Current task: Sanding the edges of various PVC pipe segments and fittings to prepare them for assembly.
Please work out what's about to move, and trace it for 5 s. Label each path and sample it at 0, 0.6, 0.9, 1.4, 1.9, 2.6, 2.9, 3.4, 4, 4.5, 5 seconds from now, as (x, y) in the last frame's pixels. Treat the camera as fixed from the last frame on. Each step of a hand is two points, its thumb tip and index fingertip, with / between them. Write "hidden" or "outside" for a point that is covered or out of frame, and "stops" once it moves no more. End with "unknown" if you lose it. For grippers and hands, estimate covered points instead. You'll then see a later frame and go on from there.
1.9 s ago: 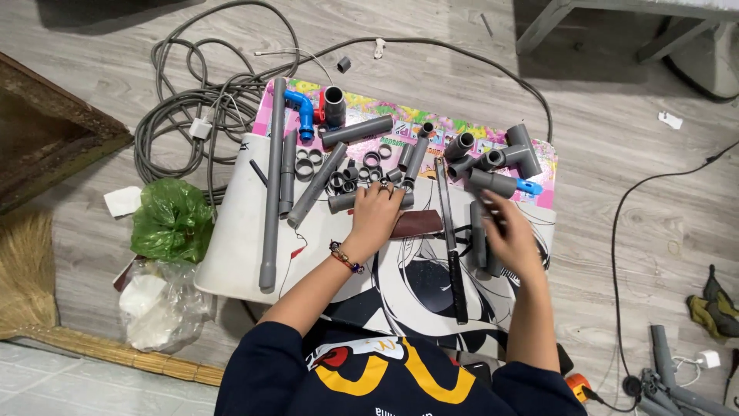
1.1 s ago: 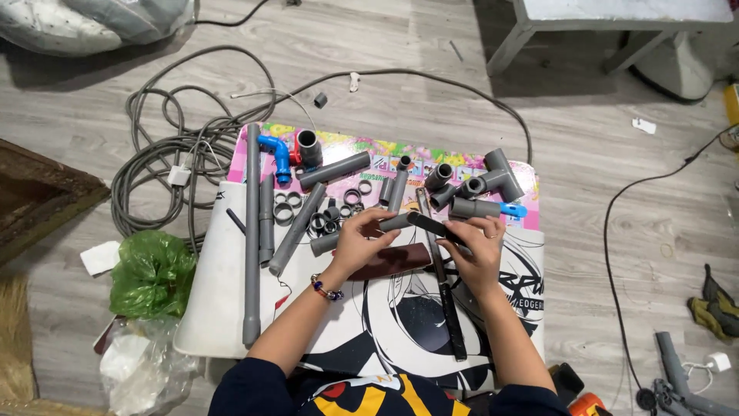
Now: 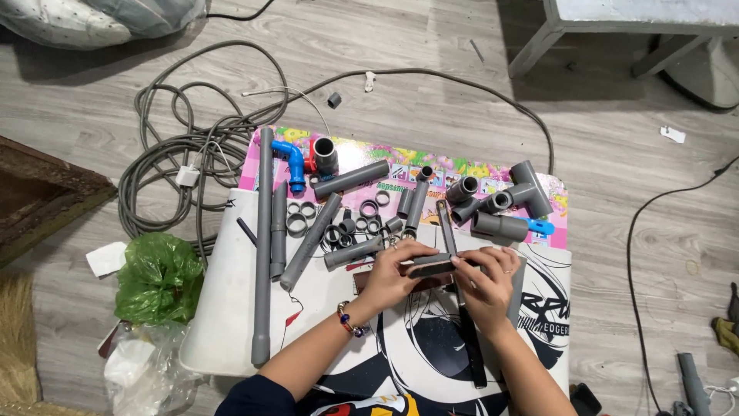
short gray PVC pipe segment: (428, 260) (430, 261) (428, 264) (422, 256) (416, 247) (428, 269) (430, 262) (426, 272) (430, 272) (434, 268) (428, 268)
flat black emery file: (448, 266) (453, 267) (484, 254) (464, 262) (504, 246) (463, 255) (474, 264) (473, 262) (472, 261) (452, 279) (443, 279)
left hand: (434, 270)/(435, 249) (434, 270)/(437, 255) (431, 269)/(434, 251) (416, 250)/(428, 244) (412, 253)/(418, 236) (433, 273)/(431, 254) (436, 273)/(433, 253) (437, 272)/(439, 263) (436, 272)/(441, 261) (435, 273)/(447, 259) (429, 269)/(440, 252)
right hand: (453, 263)/(451, 257) (464, 262)/(457, 262) (488, 255)/(486, 254) (462, 262)/(461, 260) (502, 249)/(505, 241) (467, 257)/(469, 246) (474, 263)/(478, 247) (463, 261)/(455, 267) (466, 262)/(456, 266) (458, 270)/(447, 276) (459, 266)/(445, 271)

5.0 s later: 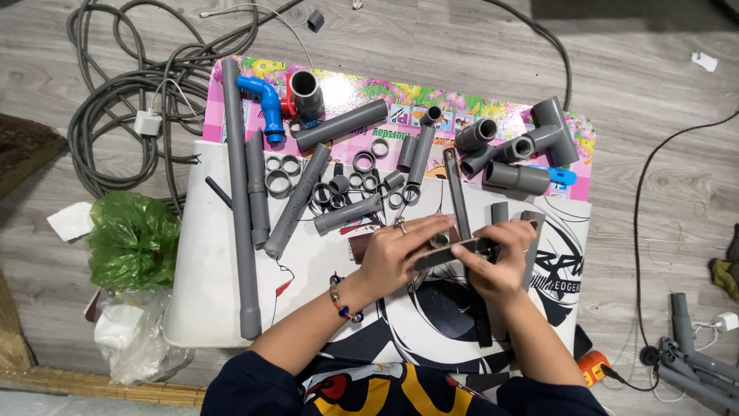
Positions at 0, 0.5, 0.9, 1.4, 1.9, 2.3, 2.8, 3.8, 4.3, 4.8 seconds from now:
short gray PVC pipe segment: (438, 240) (442, 241) (440, 234) (440, 238) (437, 243) (445, 245) (446, 247) (440, 244) (444, 242) (458, 243)
flat black emery file: (454, 252) (490, 230) (475, 230) (469, 245) (461, 246) (497, 228) (471, 254) (599, 203) (572, 227) (549, 248)
left hand: (439, 240)/(453, 223) (449, 249)/(454, 219) (445, 249)/(447, 219) (445, 248)/(452, 219) (442, 248)/(451, 227) (444, 250)/(450, 231) (445, 250)/(448, 236) (440, 254)/(441, 233) (446, 253)/(442, 238) (433, 257)/(423, 226)
right hand: (473, 236)/(457, 243) (504, 240)/(503, 208) (479, 239)/(484, 223) (466, 248)/(465, 235) (462, 248)/(464, 239) (493, 237)/(500, 214) (456, 262)/(465, 244) (595, 206)/(603, 200) (540, 213)/(536, 192) (446, 240)/(460, 227)

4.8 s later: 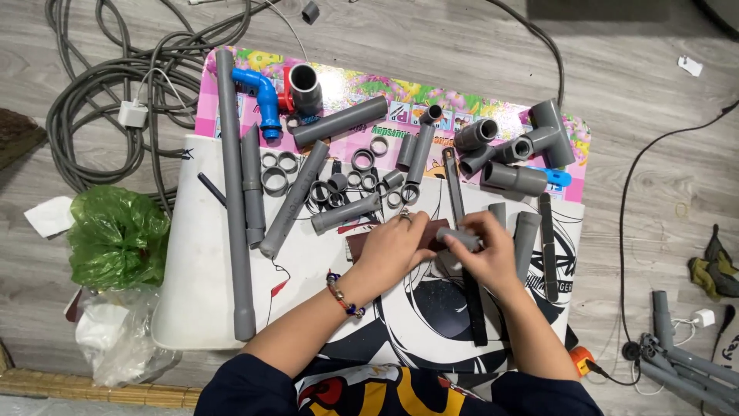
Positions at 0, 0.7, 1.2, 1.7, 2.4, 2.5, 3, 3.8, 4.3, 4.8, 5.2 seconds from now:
short gray PVC pipe segment: (457, 239) (435, 230) (434, 233) (430, 235) (464, 235) (462, 236) (456, 232) (457, 225) (453, 229) stops
left hand: (431, 253)/(423, 222) (424, 248)/(418, 222) (418, 247)/(418, 223) (419, 252)/(413, 227) (424, 258)/(414, 233) (427, 258)/(415, 234) (447, 244)/(438, 224) (444, 244)/(448, 229) (437, 244)/(440, 229) (437, 234)/(436, 229) (436, 232)/(435, 231)
right hand: (445, 236)/(460, 223) (430, 225)/(440, 234) (427, 226)/(441, 239) (428, 222)/(440, 238) (465, 221)/(463, 229) (462, 222)/(461, 229) (451, 235)/(453, 221) (448, 233)/(463, 221) (446, 228)/(448, 229) (444, 235)/(451, 220) (441, 233)/(455, 226)

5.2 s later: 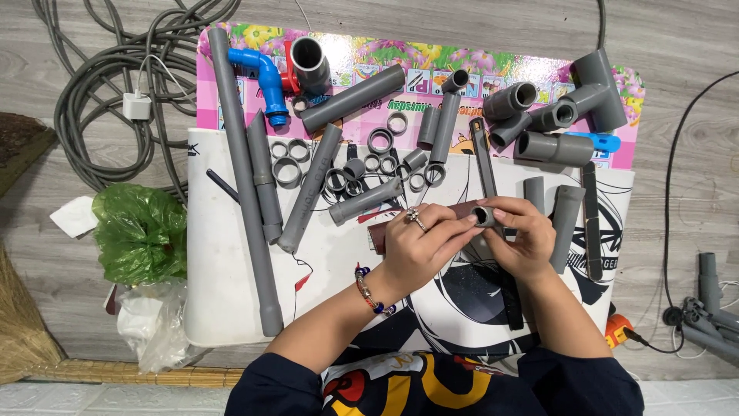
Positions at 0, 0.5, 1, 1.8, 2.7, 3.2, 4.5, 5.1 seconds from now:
short gray PVC pipe segment: (487, 216) (483, 216) (486, 220) (491, 231) (489, 228) (479, 223) (485, 229) (494, 220)
left hand: (473, 223)/(471, 222) (469, 223)/(466, 230) (477, 229)/(467, 230) (469, 234)/(462, 241) (443, 205)/(443, 223) (464, 226)/(451, 240) (471, 242)/(454, 253) (465, 230)/(466, 255)
right hand: (475, 219)/(492, 211) (478, 210)/(487, 217) (480, 219)/(480, 225) (498, 233)/(483, 216) (493, 237)/(501, 222) (477, 232)/(493, 221) (503, 218)/(476, 222) (505, 197)/(480, 215)

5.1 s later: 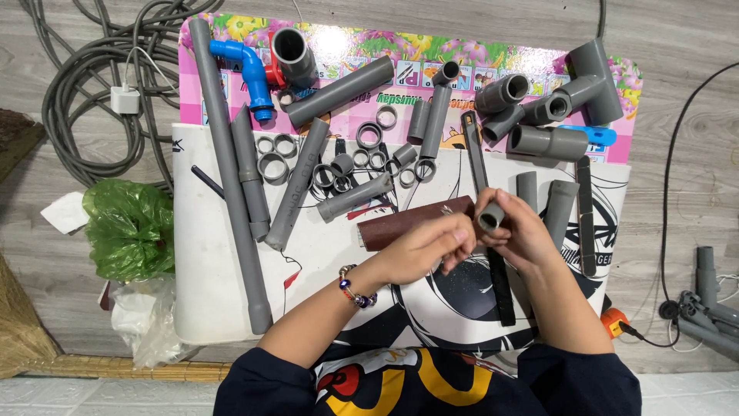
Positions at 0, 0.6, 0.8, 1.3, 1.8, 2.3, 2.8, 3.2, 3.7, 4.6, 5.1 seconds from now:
short gray PVC pipe segment: (492, 216) (467, 217) (465, 212) (453, 218) (458, 218) (460, 221) (453, 211) (454, 218) (449, 216) (505, 205) (478, 219)
left hand: (461, 228)/(462, 253) (445, 233)/(427, 222) (445, 234)/(429, 222) (436, 230)/(429, 222) (441, 232)/(429, 221) (440, 231)/(429, 220) (440, 241)/(430, 217) (442, 244)/(429, 214) (440, 241)/(429, 212) (473, 241)/(448, 221) (470, 231)/(457, 232)
right hand: (503, 192)/(477, 211) (450, 208)/(461, 208) (450, 204)/(463, 207) (444, 208)/(457, 218) (446, 208)/(462, 216) (452, 211)/(466, 215) (443, 205)/(458, 208) (439, 213)/(460, 217) (436, 211)/(457, 216) (519, 177)/(500, 191) (488, 193)/(471, 204)

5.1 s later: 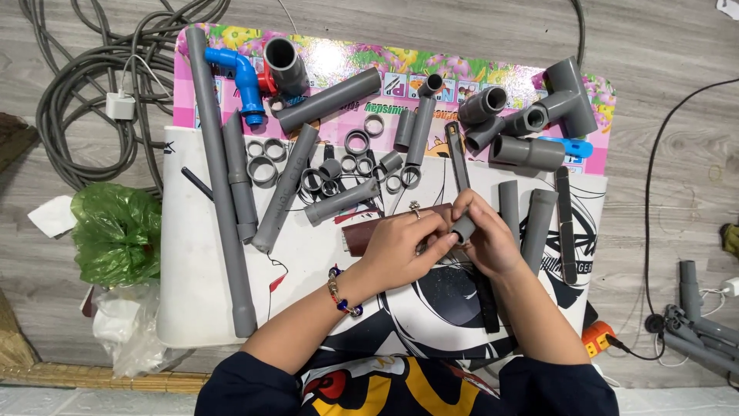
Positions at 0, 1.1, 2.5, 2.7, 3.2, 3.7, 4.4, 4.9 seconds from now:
short gray PVC pipe segment: (464, 228) (439, 241) (463, 252) (464, 252) (453, 249) (458, 247) (456, 228) (454, 220)
left hand: (455, 237)/(443, 239) (455, 242)/(446, 228) (469, 257)/(464, 245) (472, 261)/(469, 240) (462, 257)/(465, 236) (473, 260)/(452, 233) (440, 248)/(422, 226) (440, 249)/(423, 227)
right hand: (474, 203)/(458, 213) (457, 239)/(450, 216) (618, 325)/(619, 323) (641, 315)/(653, 308) (643, 274)/(659, 255) (454, 257)/(463, 233) (447, 227)/(451, 216) (446, 223)/(450, 212)

